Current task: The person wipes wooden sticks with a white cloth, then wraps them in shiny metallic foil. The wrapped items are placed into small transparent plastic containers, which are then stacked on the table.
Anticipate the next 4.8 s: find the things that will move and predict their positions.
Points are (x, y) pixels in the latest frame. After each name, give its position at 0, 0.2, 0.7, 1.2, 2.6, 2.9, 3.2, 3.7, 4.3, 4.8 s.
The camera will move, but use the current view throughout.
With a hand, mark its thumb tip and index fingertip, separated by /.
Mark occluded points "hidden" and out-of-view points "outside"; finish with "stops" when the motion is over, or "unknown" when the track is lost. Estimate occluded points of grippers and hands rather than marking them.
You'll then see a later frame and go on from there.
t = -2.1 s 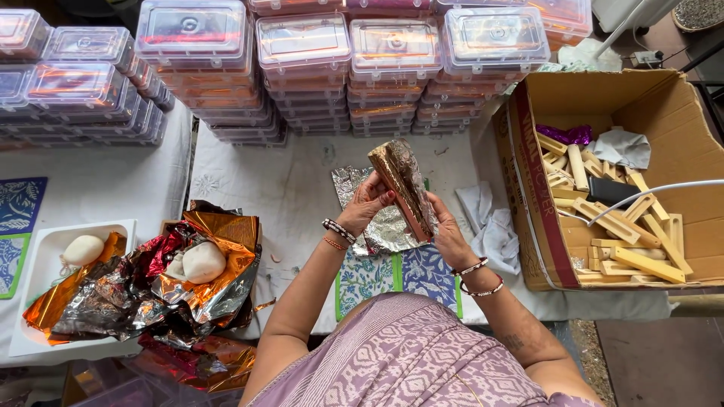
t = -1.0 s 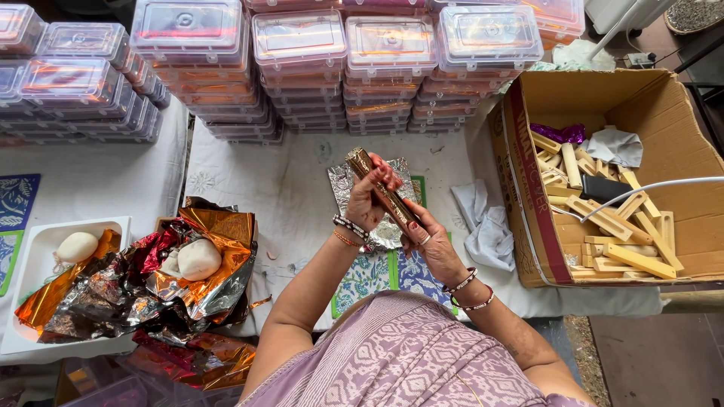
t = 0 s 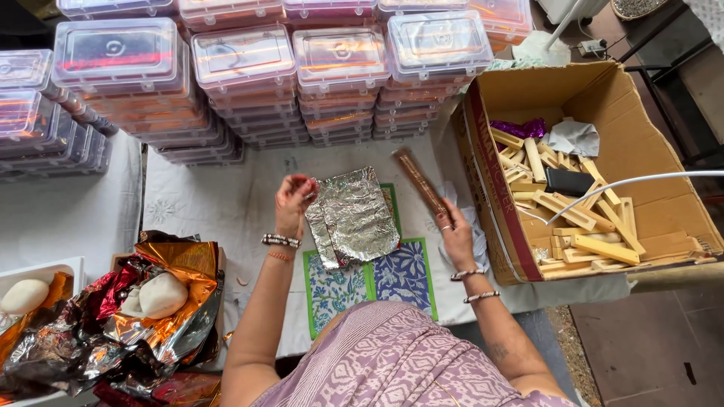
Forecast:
copper foil roll: (423, 185) (455, 161) (439, 138) (431, 146) (435, 136) stops
wooden stick: hidden hidden hidden hidden hidden hidden hidden (557, 132) (549, 123) outside
left hand: (307, 186)/(304, 180) (310, 226)/(312, 222) (303, 245)/(307, 240) (304, 246)/(308, 242) (306, 241)/(310, 235) (310, 239)/(313, 234) (315, 240)/(312, 234) (302, 265)/(296, 260) (302, 267)/(297, 262) (330, 225)/(328, 219)
right hand: (436, 215)/(440, 198) (456, 188)/(454, 181) (442, 157)/(441, 152) (442, 155)/(440, 151) (578, 211)/(582, 207) (548, 210)/(556, 188) (547, 200)/(550, 194) (555, 140)/(563, 137) (543, 139)/(548, 138) outside/(701, 225)

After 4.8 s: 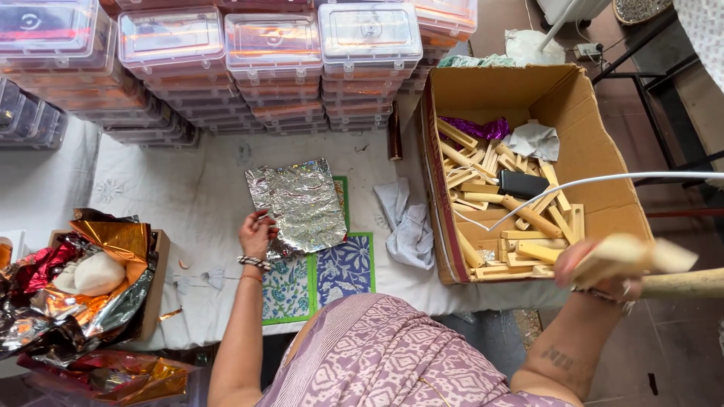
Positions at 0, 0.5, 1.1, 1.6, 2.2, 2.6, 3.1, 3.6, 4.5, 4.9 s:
white wiping cloth: (405, 226) (405, 226) (404, 214) (367, 212) (342, 208) (341, 206) (363, 200) (343, 189) (326, 251) (353, 262)
wooden stick: (633, 258) (330, 264) (289, 235) (293, 218) (313, 236) (300, 214) (303, 226) (293, 240) (271, 251) (285, 265)
wooden stick: (611, 265) (290, 281) (262, 249) (259, 256) stops
left hand: (266, 217)/(266, 211) (319, 242)/(326, 233) (299, 253)/(290, 246) (300, 230)/(299, 226) (315, 228)/(319, 252) (291, 214)/(313, 220) (298, 226)/(316, 233) (294, 229)/(313, 212) (290, 255)/(291, 242) (299, 266)/(304, 244)
right hand: (613, 275)/(581, 249) (354, 270)/(343, 251) (374, 237)/(380, 214) (352, 220)/(353, 215) (329, 191)/(328, 197) (307, 219)/(313, 211) (358, 179)/(349, 187) (324, 184)/(333, 175) (289, 268)/(297, 255) (313, 256)/(322, 252)

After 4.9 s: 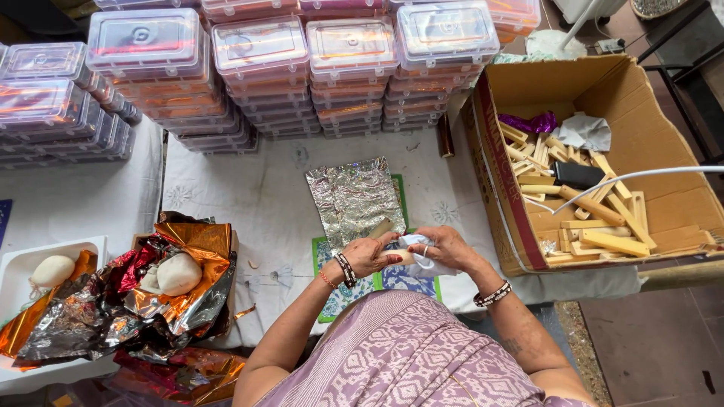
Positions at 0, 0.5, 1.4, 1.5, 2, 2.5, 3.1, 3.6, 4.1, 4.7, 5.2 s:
white wiping cloth: (423, 257) (423, 200) (405, 210) (414, 211) (429, 239) (438, 223) (445, 216) (405, 224) (442, 187) (437, 194) (421, 239)
wooden stick: (396, 257) (441, 229) (518, 208) (522, 211) (474, 256) (381, 223) (388, 238) stops
wooden stick: (380, 230) (380, 230) (380, 230) (380, 230) (380, 230) (380, 230) (398, 247) (434, 216) (440, 236) (448, 244) (418, 226)
left hand: (401, 259)/(397, 237) (386, 212)/(395, 226) (421, 219)/(406, 206) (425, 225)/(410, 208) (390, 247)/(398, 234) (353, 235)/(340, 224) (370, 253)/(364, 242) (378, 216)/(403, 214) (399, 224)/(406, 227) (414, 232)/(416, 230) (394, 219)/(385, 207)
right hand: (411, 248)/(416, 244) (415, 222)/(420, 211) (418, 213)/(414, 201) (421, 216)/(418, 203) (427, 255)/(420, 238) (433, 236)/(438, 211) (441, 225)/(444, 212) (403, 243)/(402, 227) (440, 186)/(435, 185) (439, 189)/(435, 190) (415, 236)/(407, 221)

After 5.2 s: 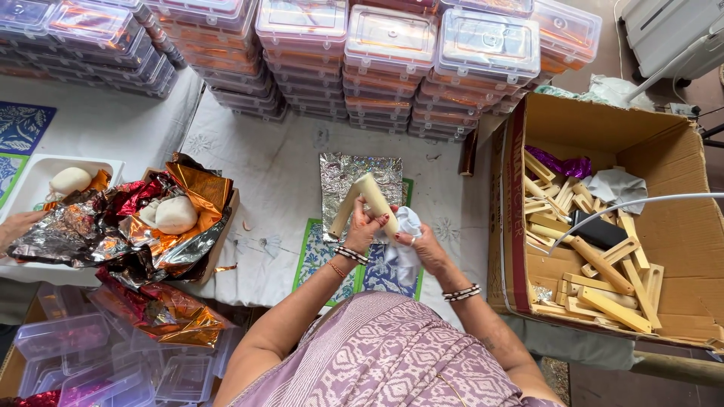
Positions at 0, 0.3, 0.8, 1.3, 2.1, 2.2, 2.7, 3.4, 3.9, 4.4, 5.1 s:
white wiping cloth: (405, 240) (439, 218) (421, 210) (443, 193) (441, 219) (447, 215) (403, 221) (423, 219) (434, 236) (432, 231) (433, 210)
wooden stick: (379, 205) (398, 222) (395, 226) (416, 223) (398, 215) (406, 220) (424, 210) (403, 203) (403, 214) (409, 263) (409, 233)
left hand: (384, 212)/(379, 199) (381, 219)/(379, 210) (381, 211)/(400, 227) (406, 226)/(409, 235) (380, 211)/(380, 201) (386, 220)/(387, 212) (392, 212)/(408, 228) (398, 212)/(405, 212) (374, 200)/(378, 196) (396, 244)/(398, 235) (397, 233)/(397, 243)
right hand: (399, 234)/(397, 219) (432, 221)/(434, 200) (412, 220)/(424, 210) (448, 186)/(443, 184) (437, 216)/(437, 200) (443, 212)/(444, 195) (398, 233)/(408, 220) (438, 199)/(428, 199) (425, 239)/(421, 226) (438, 241)/(430, 232) (423, 216)/(432, 208)

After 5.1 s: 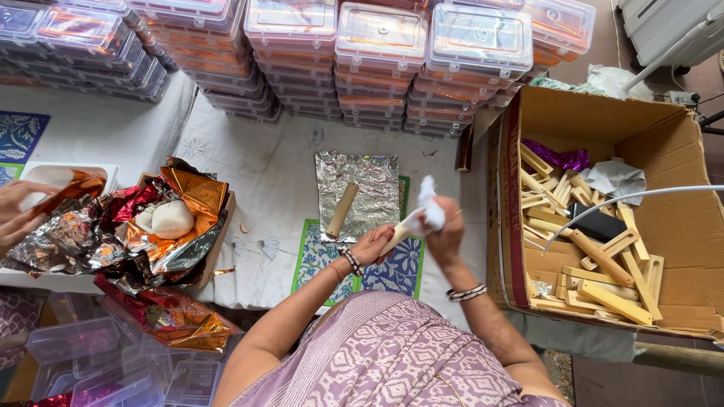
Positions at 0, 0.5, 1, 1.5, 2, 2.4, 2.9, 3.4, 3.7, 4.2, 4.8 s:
white wiping cloth: (429, 207) (438, 198) (410, 237) (448, 216) (407, 231) (455, 200) (423, 235) (435, 232) (456, 200) (421, 214) (411, 239)
wooden stick: (402, 231) (415, 230) (390, 198) (409, 230) (430, 215) (424, 218) (408, 203) (401, 244) (395, 221) (404, 240) (406, 208)
left hand: (394, 232)/(394, 241) (405, 233)/(409, 237) (395, 214)/(394, 204) (392, 228)/(399, 225) (406, 234)/(406, 231) (404, 230)/(408, 239) (402, 234)/(384, 214) (398, 260)/(386, 244) (388, 247)/(383, 234) (403, 256)/(402, 238) (397, 246)/(395, 222)
right hand: (418, 213)/(427, 205) (443, 195)/(443, 197) (408, 225)/(405, 211) (441, 216)/(441, 207) (396, 240)/(405, 225) (460, 188)/(451, 191) (414, 232)/(414, 226) (430, 246)/(424, 233) (442, 205)/(451, 193) (420, 208)/(427, 208) (402, 227)/(400, 219)

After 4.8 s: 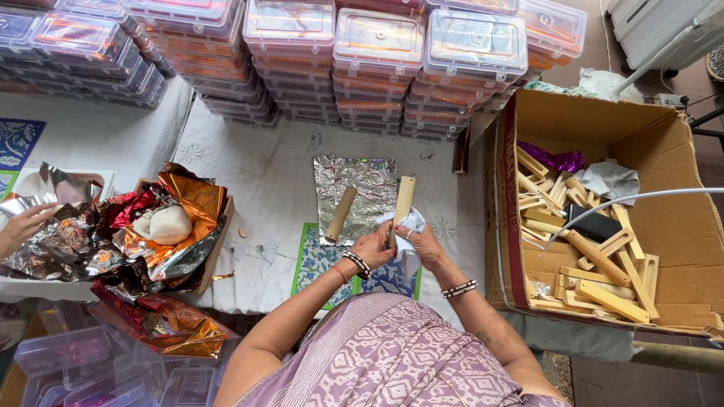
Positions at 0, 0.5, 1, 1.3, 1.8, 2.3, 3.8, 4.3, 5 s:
white wiping cloth: (407, 240) (409, 249) (429, 209) (397, 230) (422, 226) (430, 243) (433, 229) (436, 231) (381, 231)
wooden stick: (340, 214) (340, 214) (340, 214) (340, 214) (340, 214) (340, 214) (345, 210) (345, 215) (404, 225)
wooden stick: (402, 209) (389, 255) (392, 220) (413, 222) (392, 206) (388, 225) (372, 234) (372, 234) hidden
left hand: (394, 246)/(391, 223) (383, 268)/(386, 251) (384, 221)/(384, 227) (389, 223)/(391, 237) (387, 216)/(390, 216) (373, 212)/(372, 204) (350, 236)/(339, 225) (339, 237)/(325, 223) (387, 250)/(388, 236)
right hand: (398, 228)/(396, 220) (410, 267)/(401, 246) (425, 211)/(434, 198) (398, 223)/(401, 215) (433, 207)/(424, 205) (414, 243)/(410, 232) (426, 236)/(440, 221) (433, 239)/(439, 221) (378, 234)/(383, 219)

